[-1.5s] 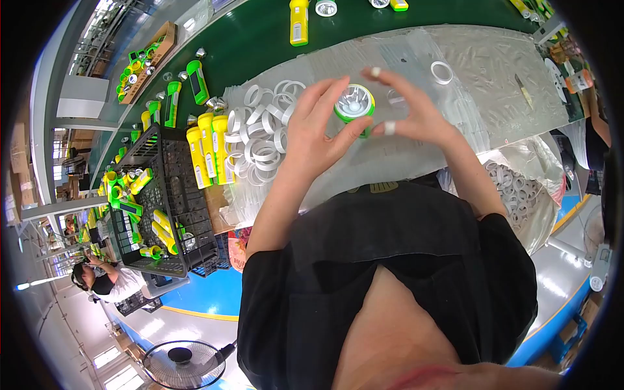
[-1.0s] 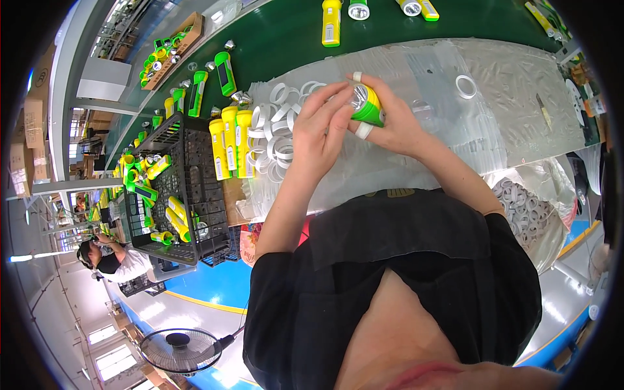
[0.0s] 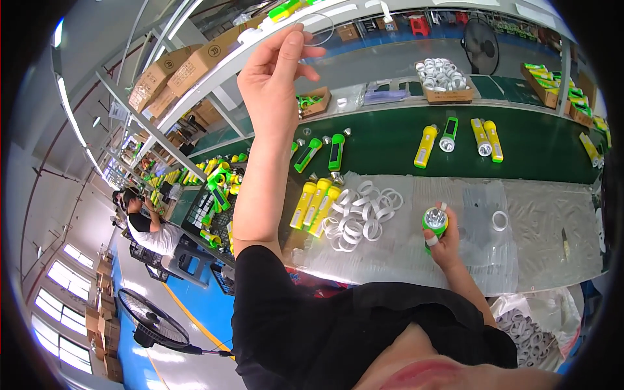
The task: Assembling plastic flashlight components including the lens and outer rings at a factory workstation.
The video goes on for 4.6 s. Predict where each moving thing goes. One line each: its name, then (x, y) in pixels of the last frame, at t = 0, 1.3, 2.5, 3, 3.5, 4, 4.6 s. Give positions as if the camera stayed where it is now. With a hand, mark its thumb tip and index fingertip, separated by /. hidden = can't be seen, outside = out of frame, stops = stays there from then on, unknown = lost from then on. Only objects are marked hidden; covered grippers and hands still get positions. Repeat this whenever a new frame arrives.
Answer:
green and yellow flashlight: (434, 225) (430, 223) (435, 232) (451, 229) (466, 227) (441, 247) (446, 239)
yellow flashlight: (426, 146) (426, 146) (426, 146) (479, 110) (480, 136) (478, 166) (446, 180)
yellow flashlight: (493, 140) (493, 140) (493, 140) (493, 140) (506, 158) (471, 183) (461, 200)
clear round lens: (316, 29) (225, 17) hidden hidden hidden hidden hidden
left hand: (294, 36)/(300, 26) (215, 19)/(216, 16) (388, 106)/(376, 96) (477, 124)/(469, 119) (513, 158)/(509, 131) (446, 192)/(464, 168) (450, 221)/(453, 199)
right hand: (423, 231)/(437, 205) (418, 229)/(432, 202) (420, 244)/(438, 213) (435, 242)/(455, 211) (447, 236)/(471, 208) (425, 265)/(437, 223) (436, 246)/(451, 216)

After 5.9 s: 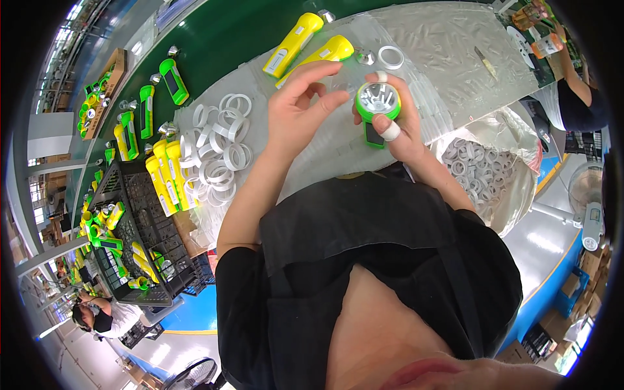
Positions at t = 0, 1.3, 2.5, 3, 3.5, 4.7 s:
green and yellow flashlight: (376, 111) (419, 118) (303, 119) (311, 118) stops
white plastic ring: (391, 57) (389, 58) (295, 95) (312, 87) (315, 79) (317, 81)
left hand: (340, 94)/(335, 64) (384, 68)/(385, 56) (301, 132)/(292, 102) (329, 110)/(305, 87) (333, 97)/(310, 77) (339, 98)/(316, 77)
right hand: (376, 115)/(369, 74) (446, 109)/(420, 70) (310, 117)/(292, 82) (333, 96)/(311, 75) (322, 78)/(334, 51) (306, 101)/(310, 69)

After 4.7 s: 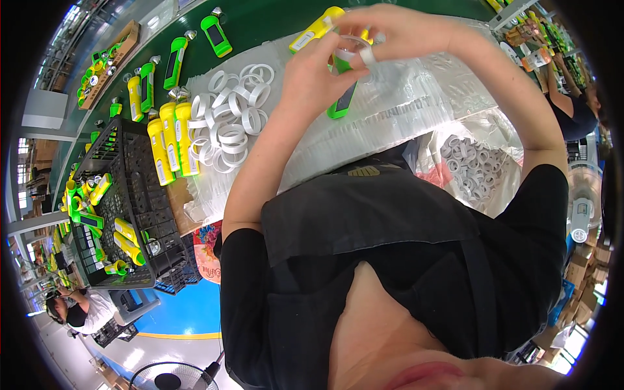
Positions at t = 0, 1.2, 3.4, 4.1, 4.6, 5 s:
green and yellow flashlight: (343, 86) (323, 82) hidden hidden hidden hidden
yellow flashlight: (359, 31) (359, 31) (373, 119) (404, 112) (375, 108) (331, 97)
white plastic ring: (352, 51) (308, 61) hidden hidden hidden hidden
left hand: (364, 73)/(349, 50) (335, 57)/(316, 47) (354, 73)/(368, 83) (364, 88)/(357, 67) (346, 91)/(356, 72) (309, 88)/(304, 57)
right hand: (349, 57)/(350, 37) (311, 106)/(324, 92) (352, 101)/(334, 95) (405, 79)/(386, 72) (351, 91)/(335, 85) (320, 86)/(303, 72)

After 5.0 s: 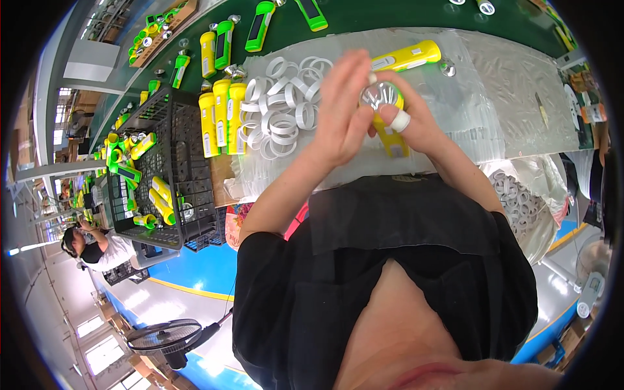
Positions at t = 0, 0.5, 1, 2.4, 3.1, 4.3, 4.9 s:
yellow flashlight: (405, 58) (405, 58) (405, 58) (405, 58) (405, 58) (412, 51) (402, 143)
yellow flashlight: (387, 119) (387, 98) (391, 99) (406, 103) (398, 98) (488, 0) (488, 0)
white plastic ring: hidden (315, 86) (373, 69) (412, 73) (397, 70) (496, 10) (496, 10)
left hand: (367, 102)/(367, 68) (303, 100)/(313, 81) (363, 99)/(364, 70) (416, 99)/(408, 71) (404, 92)/(389, 65) (408, 74)/(399, 47) (378, 38)/(418, 61)
right hand: (378, 102)/(364, 82) (376, 80)/(367, 61) (368, 86)/(364, 62) (405, 85)/(429, 56) (391, 99)/(400, 70) (429, 53)/(428, 62) (403, 126)/(379, 122)

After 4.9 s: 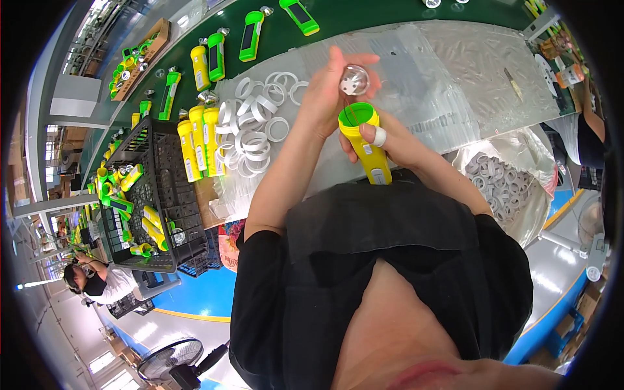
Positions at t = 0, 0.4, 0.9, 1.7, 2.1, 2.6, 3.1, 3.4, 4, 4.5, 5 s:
yellow flashlight: (366, 141) (381, 145) (427, 134) (392, 133) (369, 137) (352, 102) (349, 97) (352, 97) (367, 101) (368, 105) (366, 108)
white plastic ring: (301, 94) (301, 94) (301, 94) (301, 94) (301, 94) (304, 92) (323, 71) (332, 76) (368, 77) stops
left hand: (329, 44)/(374, 59) (369, 102)/(382, 98) (391, 96)/(387, 72) (371, 107)/(382, 87) (353, 110)/(367, 91) (306, 101)/(317, 77) (330, 96)/(325, 72) (335, 106)/(336, 75) (378, 101)/(363, 73) (383, 92)/(367, 66) (383, 89)/(368, 65)
right hand: (362, 124)/(342, 125) (367, 109)/(352, 101) (438, 97)/(419, 86) (381, 107)/(366, 102) (359, 106)/(347, 95) (340, 95)/(336, 73) (334, 94)/(328, 70) (339, 92)/(334, 62) (392, 83)/(370, 66) (373, 74)/(389, 46) (366, 74)/(380, 50)

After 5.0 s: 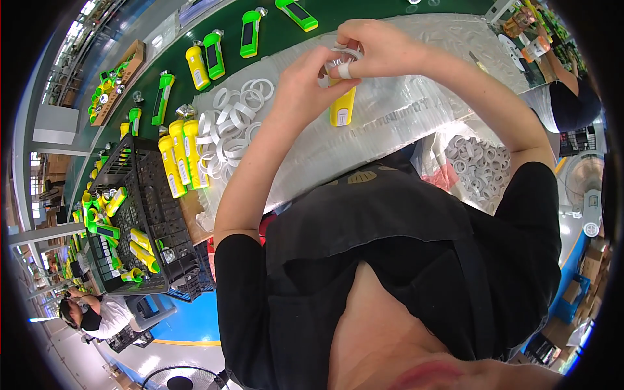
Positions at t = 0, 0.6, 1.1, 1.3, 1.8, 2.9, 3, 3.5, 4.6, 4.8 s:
yellow flashlight: (342, 95) (348, 153) (371, 4) outside outside stops
white plastic ring: (342, 63) (332, 142) (369, 15) (375, 4) (387, 2) stops
green solar flashlight: (297, 14) (297, 14) (297, 14) (297, 14) outside (152, 138) (158, 143) (175, 141) hidden hidden
green and yellow flashlight: (250, 34) (250, 34) (250, 34) outside (193, 21) (134, 148) (132, 151) (106, 137) hidden hidden
green solar flashlight: (214, 56) (214, 56) (214, 56) (214, 56) (214, 56) (144, 149) (145, 152) hidden hidden hidden
yellow flashlight: (197, 68) (197, 68) (197, 68) (197, 68) (181, 26) (126, 152) (125, 155) hidden hidden hidden
left hand: (355, 81)/(340, 60) (373, 142)/(361, 113) (287, 36)/(253, 29) (266, 43)/(240, 42) (231, 47)/(219, 68) (175, 159)/(162, 166) (175, 161)/(158, 165) (164, 151)/(146, 148) (166, 108)/(158, 98) (173, 102)/(167, 94)
right hand: (339, 69)/(349, 46) (354, 183)/(327, 163) (383, 1)/outside outside (271, 34)/(276, 33) (182, 138)/(184, 140) (187, 138)/(190, 140) (211, 77)/(206, 72) unknown

